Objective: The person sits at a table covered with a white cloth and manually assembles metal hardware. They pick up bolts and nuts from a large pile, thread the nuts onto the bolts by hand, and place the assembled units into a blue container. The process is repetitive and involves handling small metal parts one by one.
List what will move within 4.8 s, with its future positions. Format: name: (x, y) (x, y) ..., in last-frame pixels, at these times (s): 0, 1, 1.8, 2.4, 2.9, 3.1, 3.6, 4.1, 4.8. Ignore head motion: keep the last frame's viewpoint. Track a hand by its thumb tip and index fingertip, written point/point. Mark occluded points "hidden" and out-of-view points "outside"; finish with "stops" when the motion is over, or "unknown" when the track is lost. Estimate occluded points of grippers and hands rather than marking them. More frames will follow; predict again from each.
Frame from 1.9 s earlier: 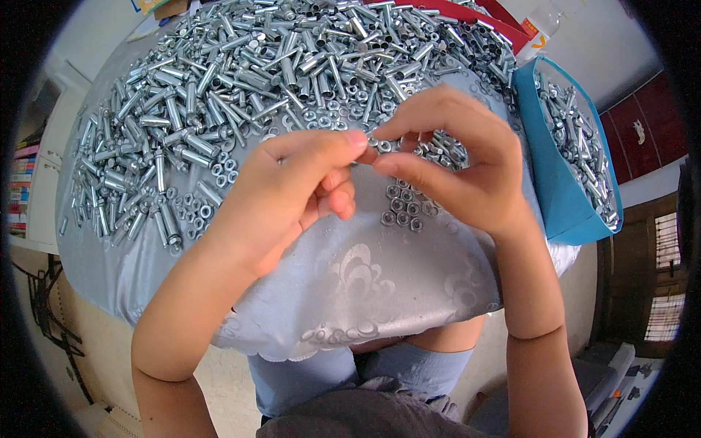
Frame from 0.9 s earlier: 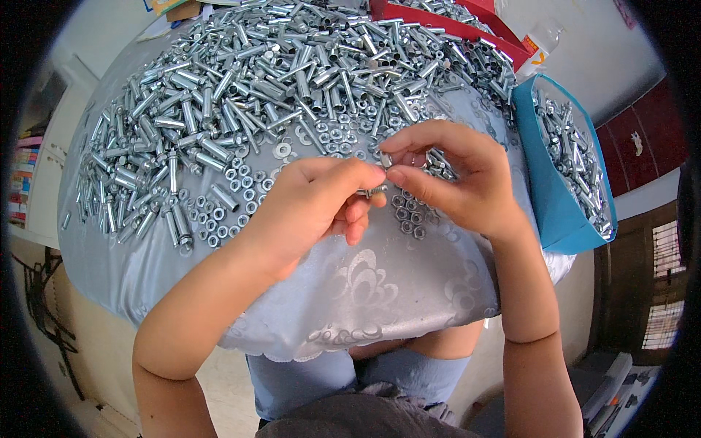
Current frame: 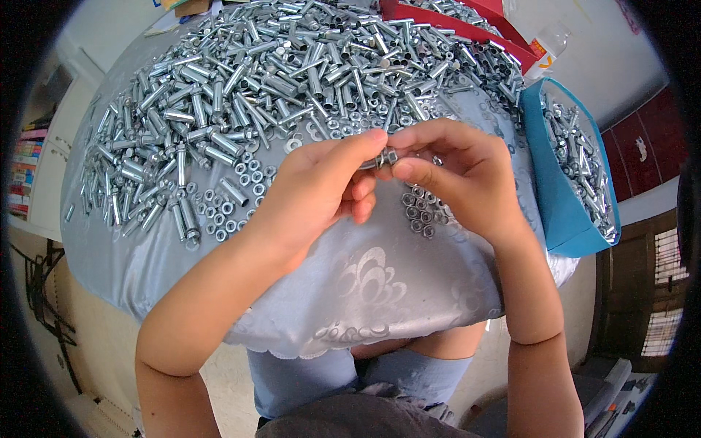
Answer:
silver sleeve anchor bolt with washers: (369, 163) (373, 172) stops
silver hex nut: (391, 157) (397, 173) (395, 170) (397, 171) (396, 172) (396, 172) (396, 175) (395, 171) (397, 179)
left hand: (371, 130)/(379, 169) (369, 132)/(343, 199) (368, 136)/(347, 190) (372, 137)/(339, 195) (374, 140)/(344, 199) (375, 139)/(344, 199) (375, 142)/(342, 200) (372, 137)/(340, 192) (373, 141)/(350, 198)
right hand: (399, 170)/(396, 145) (397, 188)/(393, 148) (408, 188)/(407, 157) (411, 187)/(408, 157) (411, 166)/(422, 163) (406, 179)/(416, 168) (405, 183)/(416, 173) (408, 184)/(408, 157) (411, 181)/(404, 171)

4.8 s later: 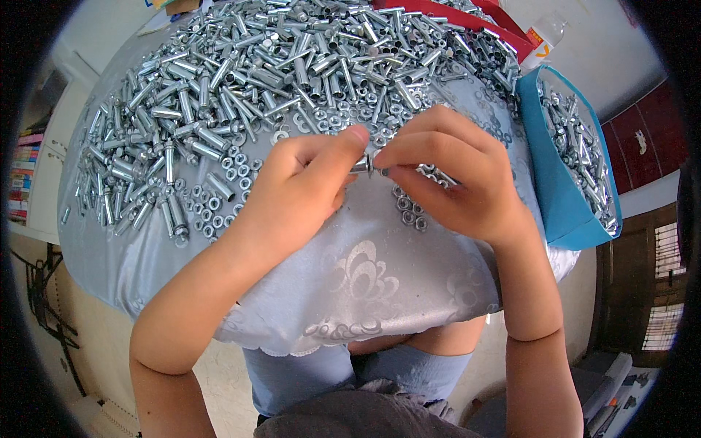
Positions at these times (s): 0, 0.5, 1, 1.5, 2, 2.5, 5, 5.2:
right hand: (399, 170)/(391, 159) (403, 148)/(429, 174) (402, 182)/(396, 156) (398, 176)/(402, 148) (385, 189)/(387, 160) (385, 171)/(394, 205) (452, 132)/(458, 124) (473, 193)/(483, 179)

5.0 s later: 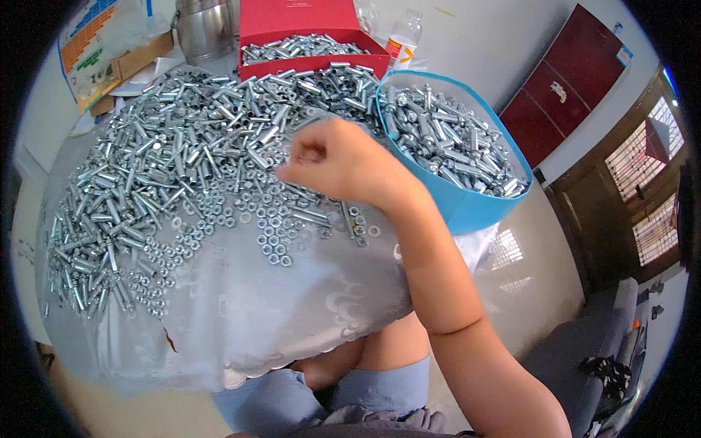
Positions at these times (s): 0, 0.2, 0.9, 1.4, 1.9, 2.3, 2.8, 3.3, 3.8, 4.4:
thin silver threaded bolt: (312, 218) (312, 218) (290, 211) (287, 164) (247, 165) (253, 166) (238, 177) (245, 160) (247, 174) (246, 170)
silver metal sleeve tube: hidden hidden hidden hidden hidden hidden (192, 146) (212, 162) (228, 166) (251, 183)
right hand: (289, 179)/(302, 167) (339, 220)/(348, 204) (312, 215)/(321, 204) (290, 172)/(303, 168) (261, 161)/(272, 167) (262, 166)/(267, 162) (266, 161)/(262, 160) (279, 147)/(275, 152) (268, 144)/(246, 167) (263, 148)/(244, 198)

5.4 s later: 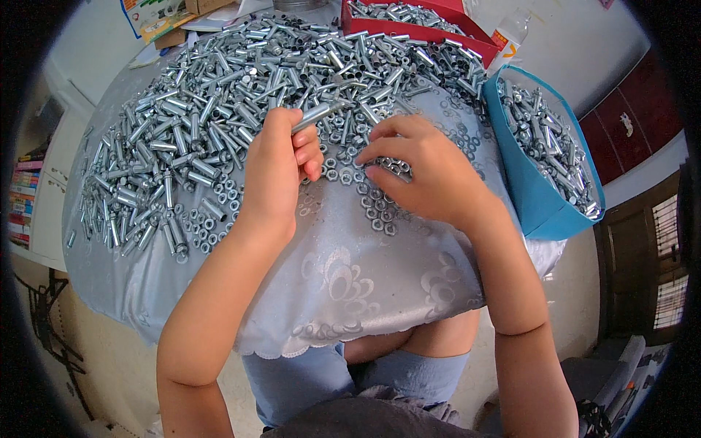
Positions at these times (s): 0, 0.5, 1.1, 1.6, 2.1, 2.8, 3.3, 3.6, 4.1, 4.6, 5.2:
thin silver threaded bolt: (333, 107) (342, 101) (347, 103) (348, 103) (358, 113) (351, 108) (362, 114) (369, 118) (382, 125) hidden hidden
silver metal sleeve tube: (311, 116) (318, 111) (323, 112) (324, 112) (334, 120) (327, 113) (351, 130) (355, 132) (353, 133) (345, 134) (308, 125)
flat silver washer: hidden hidden hidden hidden (365, 136) (371, 121) (372, 123) (378, 121) (377, 126) (368, 130) (323, 121)
left hand: (297, 109)/(293, 146) (300, 105)/(301, 144) (304, 106)/(306, 146) (304, 105)/(303, 146) (313, 110)/(308, 151) (307, 108)/(308, 148) (330, 118)/(322, 160) (333, 120)/(325, 163) (330, 116)/(322, 161) (325, 111)/(308, 156) (306, 111)/(285, 156)
right hand: (379, 172)/(373, 159) (370, 174)/(355, 164) (366, 186)/(360, 176) (364, 193)/(363, 180) (370, 139)/(368, 128) (381, 128)/(375, 123) (382, 122)/(371, 120) (387, 117)/(375, 118) (401, 112)/(391, 127) (381, 127)/(371, 128) (388, 174)/(385, 167)

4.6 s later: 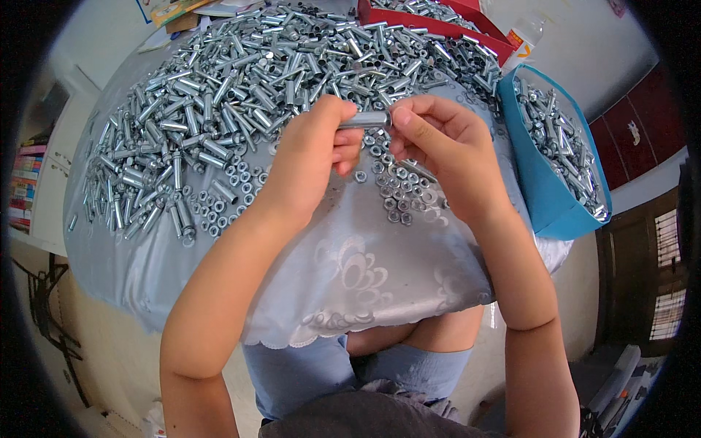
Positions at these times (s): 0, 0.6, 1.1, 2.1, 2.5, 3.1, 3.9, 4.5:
thin silver threaded bolt: hidden hidden (348, 107) (352, 111) (366, 114) (367, 118) (378, 124) (378, 126)
silver metal sleeve tube: (366, 119) (327, 110) (329, 112) (331, 115) (341, 116) (341, 120) (353, 125) (355, 127)
flat silver washer: (389, 117) (342, 106) (343, 108) (347, 112) (357, 114) (359, 118) (370, 124) (372, 126)
left hand: (347, 96)/(328, 140) (325, 95)/(302, 140) (331, 95)/(301, 141) (333, 95)/(302, 142) (339, 96)/(304, 144) (341, 99)/(306, 143) (349, 106)/(318, 145) (352, 108)/(328, 144)
right hand: (403, 114)/(391, 116) (404, 164)/(401, 157) (407, 175)/(396, 167) (405, 172)/(403, 161) (399, 177)/(390, 164) (395, 171)/(391, 159) (399, 127)/(396, 122) (396, 132)/(395, 121)

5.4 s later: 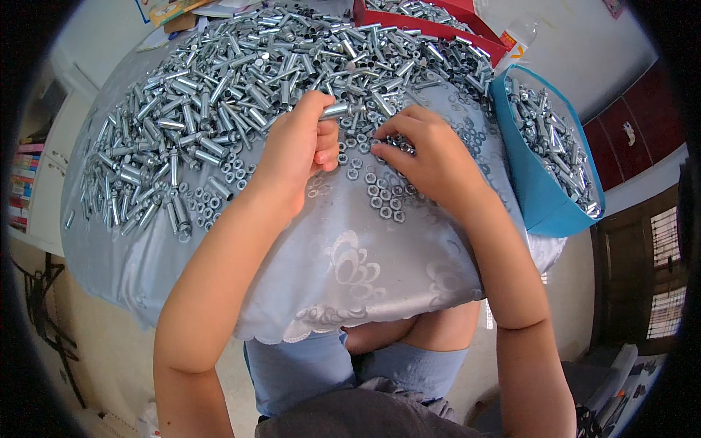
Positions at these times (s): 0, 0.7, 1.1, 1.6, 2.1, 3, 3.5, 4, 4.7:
thin silver threaded bolt: (355, 108) (367, 117) (370, 126) (385, 142) (368, 123) (370, 121) (370, 120) (375, 123) (374, 127)
silver metal sleeve tube: (334, 111) (343, 118) (349, 126) (364, 140) (347, 122) (346, 121) (348, 122) (350, 125) (353, 127)
flat silver washer: (349, 108) (360, 116) (365, 125) (380, 142) (362, 122) (362, 121) (363, 121) (365, 124) (369, 127)
small silver lock washer: (353, 108) (363, 117) (368, 126) (383, 142) (365, 123) (366, 121) (366, 121) (370, 124) (372, 127)
silver hex nut: hidden (376, 120) (380, 127) (394, 143) (375, 124) (375, 121) (377, 119) (380, 123) (380, 126)
left hand: (332, 98)/(306, 134) (337, 101)/(309, 137) (348, 106)/(319, 141) (360, 116)/(355, 151) (347, 104)/(319, 141) (350, 104)/(315, 139) (350, 105)/(314, 141) (351, 106)/(317, 143) (351, 108)/(322, 143)
right hand: (385, 151)/(389, 137) (383, 123)/(380, 111) (390, 126)/(375, 116) (404, 135)/(388, 125) (384, 133)/(372, 109) (397, 142)/(397, 99) (385, 139)/(395, 119) (386, 139)/(394, 117) (383, 138)/(402, 129)

